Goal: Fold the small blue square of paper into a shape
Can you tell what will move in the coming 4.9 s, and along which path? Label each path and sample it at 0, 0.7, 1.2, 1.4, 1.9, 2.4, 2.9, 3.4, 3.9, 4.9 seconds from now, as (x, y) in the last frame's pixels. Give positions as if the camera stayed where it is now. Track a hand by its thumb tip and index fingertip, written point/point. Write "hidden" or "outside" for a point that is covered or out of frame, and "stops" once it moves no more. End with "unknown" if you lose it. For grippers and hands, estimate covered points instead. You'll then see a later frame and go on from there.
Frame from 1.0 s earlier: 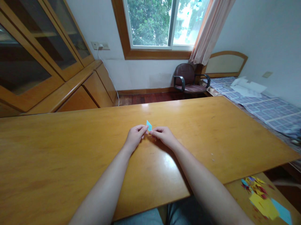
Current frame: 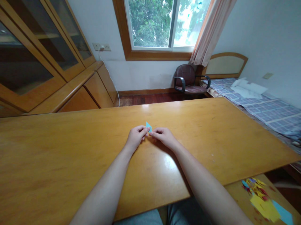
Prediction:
left hand: (150, 128)/(148, 134) (151, 129)/(149, 135) (151, 129)/(149, 134) (152, 129)/(151, 133) (150, 130)/(149, 134) (150, 131)/(150, 134) (153, 131)/(151, 135) (153, 132)/(151, 135) (153, 134)/(149, 138) (150, 134)/(148, 139)
right hand: (150, 134)/(150, 137) (153, 129)/(153, 132) (153, 129)/(154, 133) (154, 128)/(154, 131) (153, 129)/(154, 132) (153, 132)/(154, 134) (154, 129)/(154, 132) (154, 129)/(154, 132) (155, 129)/(155, 132) (153, 132)/(152, 136)

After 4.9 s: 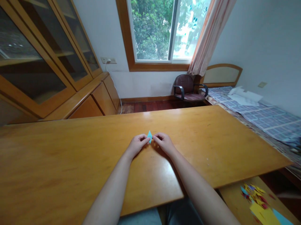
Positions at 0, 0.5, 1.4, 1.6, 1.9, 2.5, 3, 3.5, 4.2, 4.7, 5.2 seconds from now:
left hand: (150, 139)/(148, 143) (152, 140)/(151, 142) (153, 140)/(150, 143) (152, 139)/(150, 143) (152, 140)/(149, 143) (150, 134)/(149, 135) (150, 134)/(151, 135) (150, 135)/(151, 133) (150, 135)/(149, 134) (151, 136)/(152, 136) (150, 136)/(150, 137)
right hand: (153, 137)/(153, 141) (154, 136)/(153, 139) (154, 134)/(154, 137) (154, 134)/(153, 137) (154, 134)/(153, 137) (154, 134)/(153, 138) (156, 134)/(155, 132) (155, 135)/(155, 135) stops

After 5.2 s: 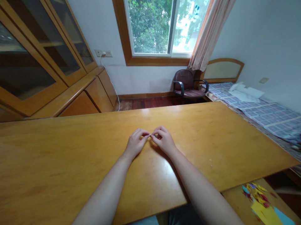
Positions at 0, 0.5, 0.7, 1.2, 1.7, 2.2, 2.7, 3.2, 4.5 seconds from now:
right hand: (153, 136)/(152, 136) (158, 133)/(158, 134) (155, 134)/(155, 131) (155, 135)/(154, 136) (156, 136)/(155, 137) (157, 135)/(157, 136) (157, 134)/(157, 135) (156, 134)/(154, 133) (155, 134)/(153, 134)

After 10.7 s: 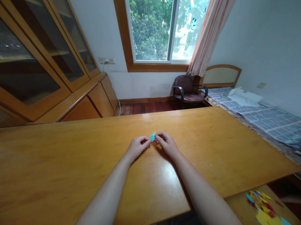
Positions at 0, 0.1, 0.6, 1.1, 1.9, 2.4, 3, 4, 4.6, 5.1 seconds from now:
left hand: (151, 141)/(151, 144) (151, 142)/(151, 145) (151, 142)/(151, 147) (150, 141)/(150, 145) (151, 143)/(151, 139) (149, 141)/(151, 140) (149, 139)/(149, 138) (149, 141)/(149, 139) (149, 140)/(151, 140) (151, 143)/(153, 140)
right hand: (157, 137)/(155, 138) (155, 139)/(155, 138) (155, 140)/(154, 139) (154, 143)/(154, 142) (154, 140)/(154, 142) (156, 140)/(156, 139) (154, 142)/(154, 139) (155, 140)/(155, 139) (154, 140)/(154, 142) (153, 142)/(153, 143)

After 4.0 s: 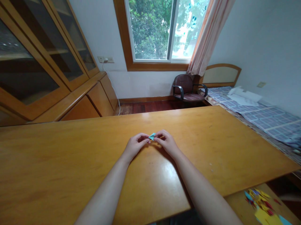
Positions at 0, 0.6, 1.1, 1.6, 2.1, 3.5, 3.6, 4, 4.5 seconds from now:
left hand: (149, 140)/(149, 138) (149, 139)/(150, 139) (151, 142)/(153, 139) (151, 142)/(154, 139) stops

